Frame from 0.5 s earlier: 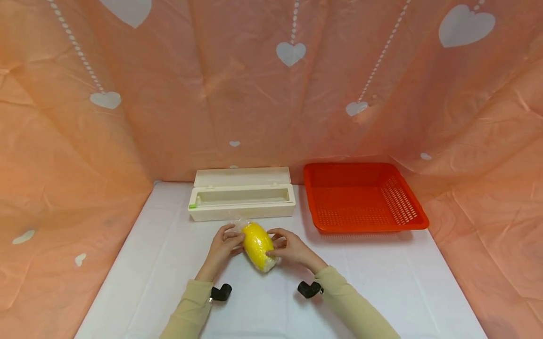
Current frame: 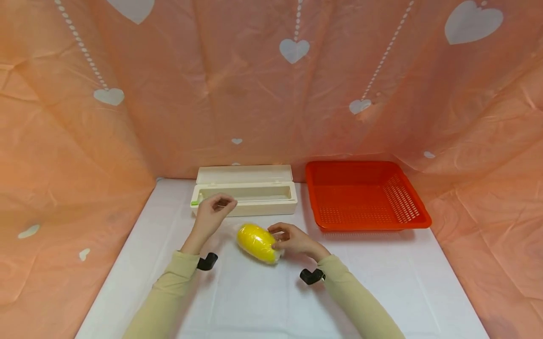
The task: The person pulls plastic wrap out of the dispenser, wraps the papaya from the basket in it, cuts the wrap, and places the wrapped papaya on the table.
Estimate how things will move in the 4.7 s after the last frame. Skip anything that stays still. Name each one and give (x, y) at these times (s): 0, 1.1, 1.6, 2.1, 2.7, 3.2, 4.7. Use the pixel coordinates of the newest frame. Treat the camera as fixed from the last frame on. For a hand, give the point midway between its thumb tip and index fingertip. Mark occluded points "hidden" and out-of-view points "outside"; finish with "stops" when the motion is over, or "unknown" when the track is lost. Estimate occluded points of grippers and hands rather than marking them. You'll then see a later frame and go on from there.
left hand: (235, 206) (246, 235) (250, 235) (252, 233) (256, 231) stops
right hand: (266, 239) (268, 228) (269, 223) (270, 236) (270, 248) (260, 269) (265, 229)

